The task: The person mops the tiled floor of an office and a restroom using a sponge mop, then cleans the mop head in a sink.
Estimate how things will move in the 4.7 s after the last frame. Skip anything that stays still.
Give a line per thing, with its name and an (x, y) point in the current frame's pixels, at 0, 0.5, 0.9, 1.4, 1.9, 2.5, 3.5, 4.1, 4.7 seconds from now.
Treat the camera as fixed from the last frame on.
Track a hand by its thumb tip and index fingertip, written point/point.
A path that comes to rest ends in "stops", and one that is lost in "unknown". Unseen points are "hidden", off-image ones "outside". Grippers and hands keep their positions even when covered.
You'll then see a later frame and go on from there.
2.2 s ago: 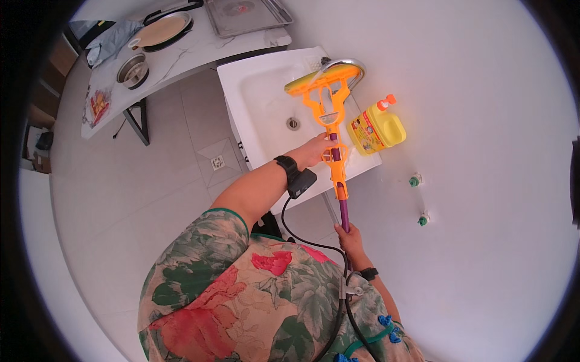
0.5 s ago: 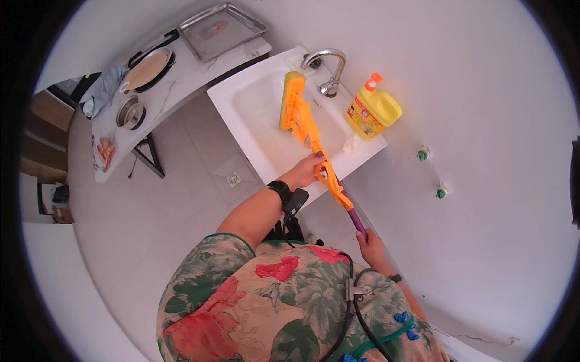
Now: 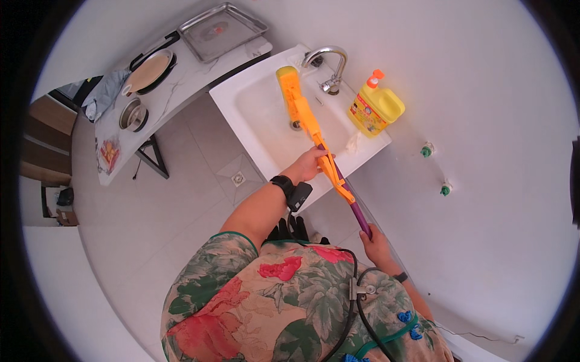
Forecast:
orange sponge mop with purple handle: (326, 158) (320, 163) (316, 162) (331, 157) (338, 149) (332, 167) (331, 164) (336, 172) (330, 179)
left hand: (327, 151)/(328, 150) (316, 151)/(322, 146) (314, 152)/(323, 150) (329, 138)/(335, 143) (335, 122)/(337, 129) (331, 147)/(332, 152) (327, 125)/(327, 131) (332, 122)/(332, 128) (322, 135)/(323, 140)
right hand: (363, 233)/(367, 229) (359, 244)/(358, 239) (359, 244)/(367, 243) (367, 240)/(375, 235) (368, 232)/(374, 225) (370, 248)/(375, 242) (362, 290)/(365, 291) (358, 291)/(361, 294) (359, 294)/(362, 296)

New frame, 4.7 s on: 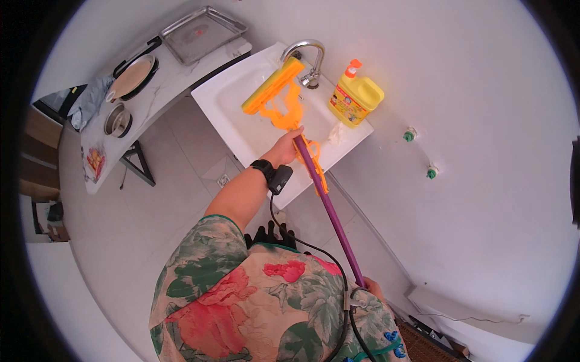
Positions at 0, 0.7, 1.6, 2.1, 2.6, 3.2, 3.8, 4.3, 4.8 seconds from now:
orange sponge mop with purple handle: (313, 170) (306, 172) (309, 196) (300, 191) (308, 186) (311, 181) (313, 195) (317, 198) (304, 187)
left hand: (302, 127)/(303, 133) (290, 132)/(290, 136) (334, 242)/(317, 221) (278, 142)/(270, 138) (294, 133)/(296, 136) (301, 124)/(300, 135) (312, 216)/(300, 205) (301, 194)/(292, 191) (274, 143)/(273, 145)
right hand: (353, 286)/(357, 288) (352, 295)/(350, 294) (349, 276)/(342, 289) (349, 288)/(341, 299) (354, 289)/(344, 299) (355, 284)/(344, 296) (352, 278)/(343, 291) (354, 282)/(347, 295) (344, 292)/(345, 295)

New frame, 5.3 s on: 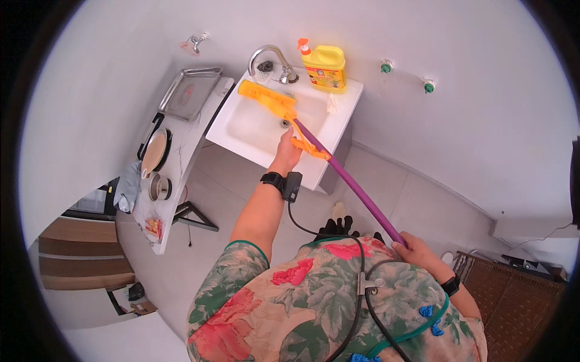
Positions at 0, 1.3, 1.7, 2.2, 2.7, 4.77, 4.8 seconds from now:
left hand: (290, 128)/(296, 129) (287, 137)/(293, 137) (283, 142)/(286, 148) (332, 189)/(325, 183) (275, 133)/(277, 132) (290, 133)/(293, 137) (291, 133)/(296, 136)
right hand: (395, 244)/(401, 246) (397, 243)/(396, 249) (398, 230)/(399, 244) (387, 221)/(391, 237) (390, 233)/(393, 249) (400, 231)/(402, 242) (400, 231)/(403, 242)

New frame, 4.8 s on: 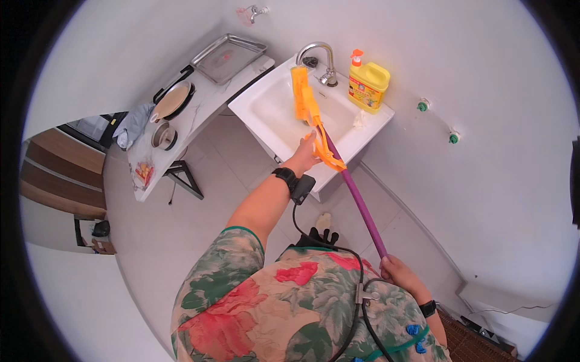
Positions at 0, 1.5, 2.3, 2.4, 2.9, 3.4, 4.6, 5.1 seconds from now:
orange sponge mop with purple handle: (339, 165) (326, 146) (330, 145) (334, 146) (355, 166) (368, 177) (242, 261) (219, 304)
left hand: (314, 132)/(315, 136) (317, 73)/(312, 77) (291, 97)/(286, 94) (295, 112)/(297, 111) (343, 182)/(332, 184) (388, 211)/(370, 201) (207, 345)/(209, 343) outside
right hand: (385, 258)/(384, 268) (389, 258)/(389, 252) (402, 237)/(400, 239) (407, 239)/(405, 243) (420, 241)/(416, 252) (415, 241)/(411, 251) (300, 268)/(304, 268) (236, 287)/(236, 286)

